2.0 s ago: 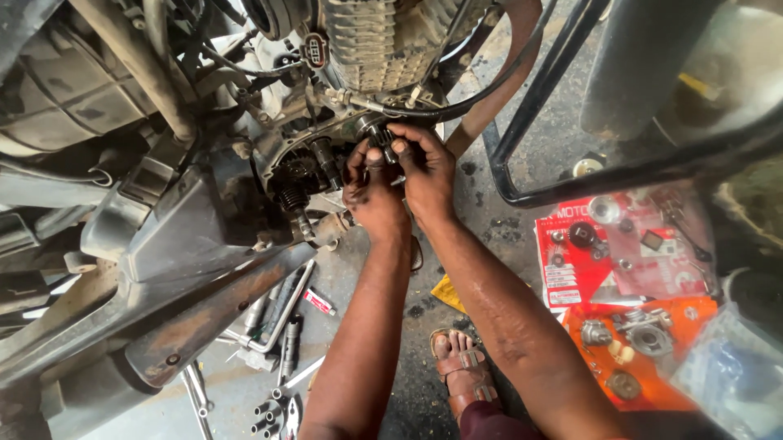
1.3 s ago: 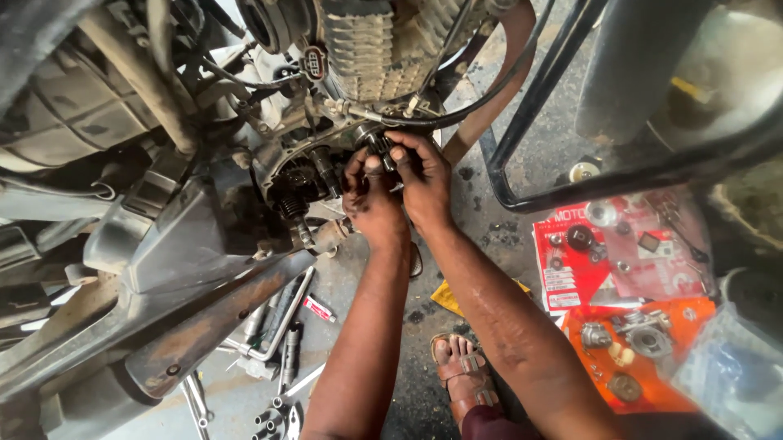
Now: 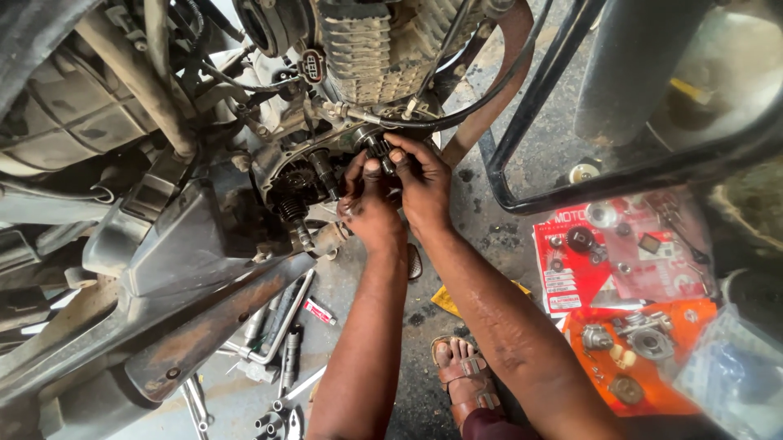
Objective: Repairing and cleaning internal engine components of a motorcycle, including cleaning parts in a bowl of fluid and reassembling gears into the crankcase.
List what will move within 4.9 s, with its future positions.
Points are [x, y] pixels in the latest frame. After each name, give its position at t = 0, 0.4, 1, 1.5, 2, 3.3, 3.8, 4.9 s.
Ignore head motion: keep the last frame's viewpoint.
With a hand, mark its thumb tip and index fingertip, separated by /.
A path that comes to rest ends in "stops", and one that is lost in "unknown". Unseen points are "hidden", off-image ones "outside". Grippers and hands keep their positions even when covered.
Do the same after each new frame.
left hand: [371, 162]/[369, 152] [371, 161]/[368, 155] [367, 163]/[367, 166] [368, 167]/[369, 175] [364, 167]/[367, 175] [366, 164]/[367, 169] stops
right hand: [391, 154]/[389, 137] [390, 153]/[387, 137] [388, 155]/[388, 139] [392, 155]/[391, 141] [394, 155]/[388, 140] [387, 152]/[391, 149] [388, 154]/[390, 148] [388, 155]/[392, 155]

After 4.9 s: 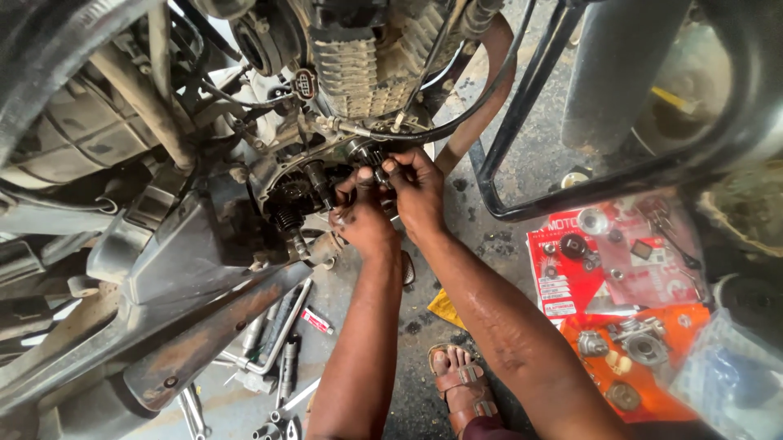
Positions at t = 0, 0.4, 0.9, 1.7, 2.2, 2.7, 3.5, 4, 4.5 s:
left hand: [364, 172]/[366, 176] [364, 175]/[365, 181] [371, 184]/[372, 183] [377, 170]/[375, 168] [376, 171]/[374, 172] [362, 182]/[372, 186] [361, 170]/[395, 161] [440, 286]/[444, 293] [396, 322]/[397, 303]
right hand: [386, 164]/[391, 164] [385, 164]/[390, 163] [376, 161]/[372, 154] [402, 161]/[401, 148] [400, 162]/[406, 158] [413, 177]/[417, 177] [456, 236]/[454, 239] [496, 302]/[478, 300] [417, 209]/[431, 186]

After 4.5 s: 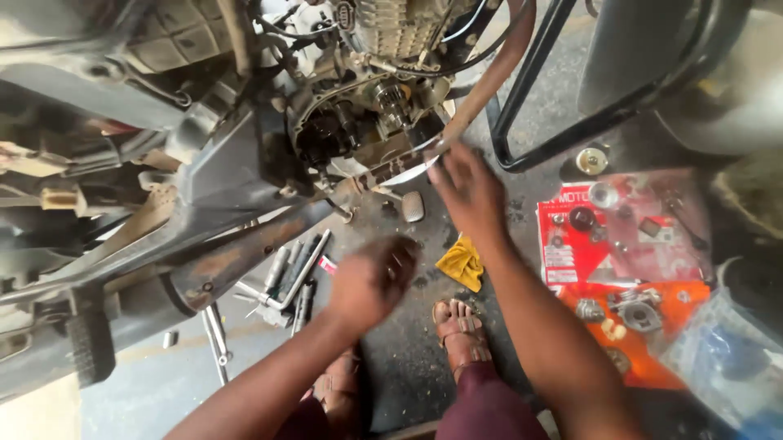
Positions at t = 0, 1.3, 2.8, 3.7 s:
yellow rag: [461, 263] [461, 263] [461, 263] [468, 240]
left hand: [409, 260]/[411, 244] outside/[360, 436] [302, 414]/[309, 350] [237, 378]/[236, 372]
right hand: [434, 169]/[448, 152] [371, 113]/[387, 125] [403, 119]/[407, 133] [483, 244]/[482, 219]

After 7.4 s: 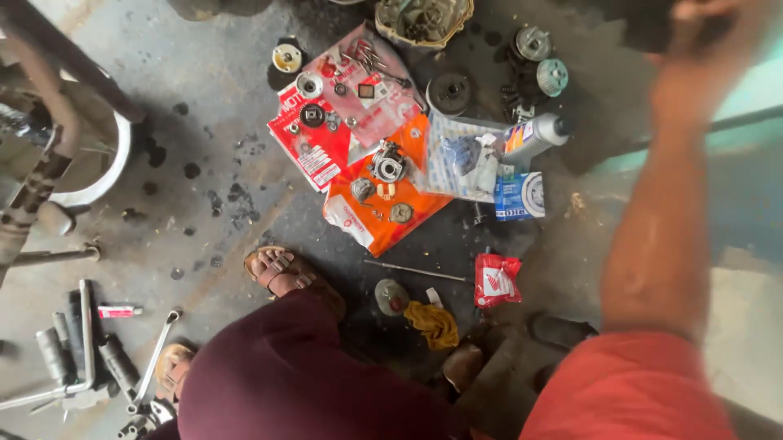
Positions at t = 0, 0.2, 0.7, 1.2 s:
flat black sheet: [648, 24] [499, 109] hidden hidden
left hand: outside/[110, 402] outside/[124, 432] outside outside
right hand: [678, 22]/[724, 6] [545, 156]/[563, 133] unknown

